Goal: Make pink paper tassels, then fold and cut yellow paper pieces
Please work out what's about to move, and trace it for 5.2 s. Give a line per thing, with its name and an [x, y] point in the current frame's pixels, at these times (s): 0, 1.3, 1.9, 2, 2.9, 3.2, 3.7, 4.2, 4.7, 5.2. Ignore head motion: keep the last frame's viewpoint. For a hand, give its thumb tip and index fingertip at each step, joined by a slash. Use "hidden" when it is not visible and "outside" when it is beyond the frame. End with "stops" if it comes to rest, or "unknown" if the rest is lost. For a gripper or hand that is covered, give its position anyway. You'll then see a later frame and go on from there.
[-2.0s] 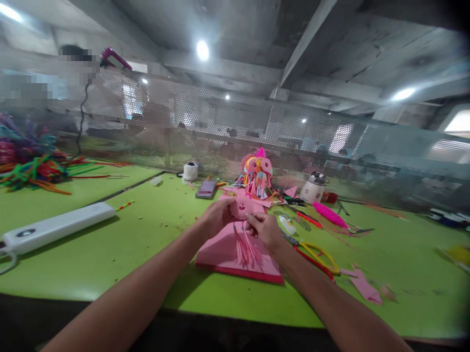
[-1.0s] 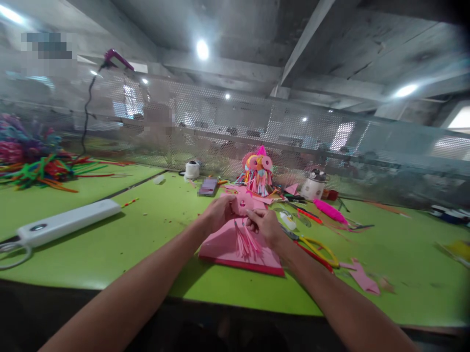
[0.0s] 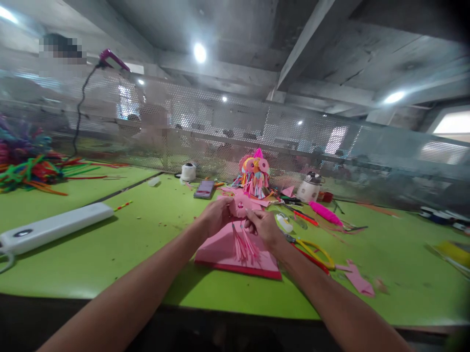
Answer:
left hand: [235, 200]/[233, 210] [236, 201]/[234, 209] [236, 201]/[238, 207] [235, 200]/[243, 203] [234, 206]/[232, 208] [234, 206]/[236, 206] [235, 206]/[233, 209] [238, 208]/[243, 206] [240, 214]/[243, 207] [243, 216]/[244, 207]

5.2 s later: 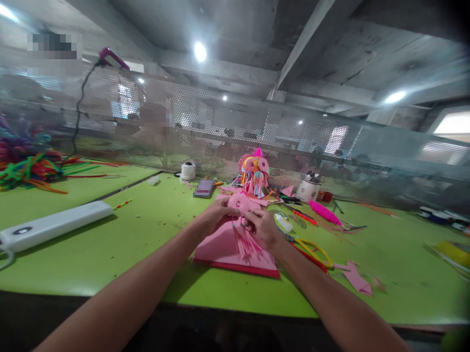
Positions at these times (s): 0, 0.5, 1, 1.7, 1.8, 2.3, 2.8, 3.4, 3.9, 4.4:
left hand: [242, 215]/[243, 206] [243, 216]/[242, 207] [243, 215]/[243, 207] [244, 216]/[244, 206] [245, 217]/[246, 207] [246, 218]/[247, 209] [246, 220]/[247, 209] stops
right hand: [243, 212]/[245, 223] [244, 210]/[245, 221] [245, 210]/[245, 221] [245, 207]/[247, 221] stops

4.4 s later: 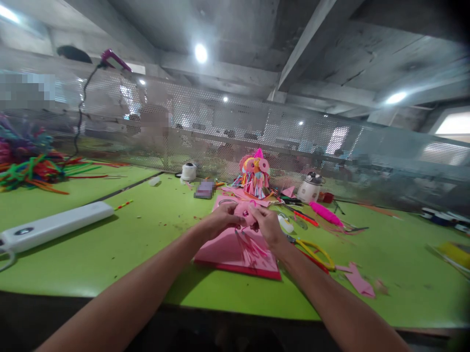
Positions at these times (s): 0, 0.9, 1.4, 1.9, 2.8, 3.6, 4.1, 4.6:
left hand: [247, 223]/[250, 211] [239, 222]/[252, 208] [241, 221]/[252, 209] [241, 219]/[252, 208] [243, 215]/[248, 210] [243, 207]/[246, 209] stops

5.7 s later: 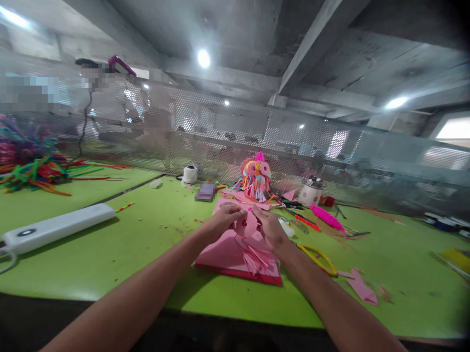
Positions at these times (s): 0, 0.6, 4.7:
pink paper ornament with tassel: [248, 241] [246, 241] [262, 180]
left hand: [250, 212]/[245, 220] [250, 217]/[244, 225] [253, 235]/[260, 228]
right hand: [253, 205]/[252, 222] [259, 204]/[259, 209] [261, 161]/[262, 160]

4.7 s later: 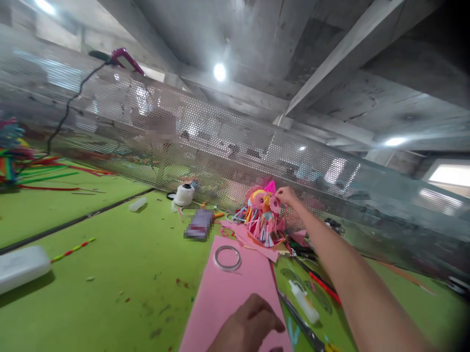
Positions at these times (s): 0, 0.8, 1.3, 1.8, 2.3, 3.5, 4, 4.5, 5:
left hand: [274, 350]/[285, 333] [265, 317]/[275, 321] outside outside [297, 342]/[305, 341] [254, 290]/[259, 296] [264, 314]/[268, 330] [265, 317]/[267, 335] [262, 322]/[264, 340]
right hand: [273, 191]/[275, 190] [285, 249]/[287, 261] unknown

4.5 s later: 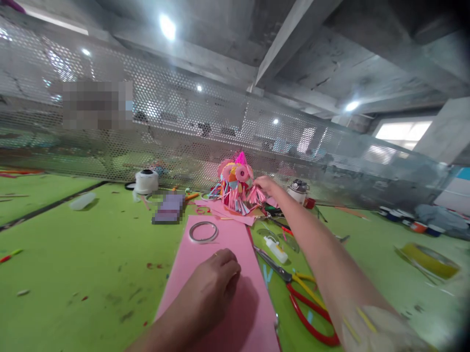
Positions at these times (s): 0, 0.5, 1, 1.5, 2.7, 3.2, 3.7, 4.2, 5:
thin string: hidden hidden hidden hidden [235, 241] [231, 228] [235, 227] [236, 254] [232, 264]
left hand: [235, 273]/[238, 286] [233, 278]/[236, 290] [235, 278]/[238, 292] [238, 280]/[241, 294] [216, 251]/[214, 260] [193, 224]/[190, 239] [186, 230]/[187, 235] [241, 262]/[235, 255] [232, 264]/[231, 277]

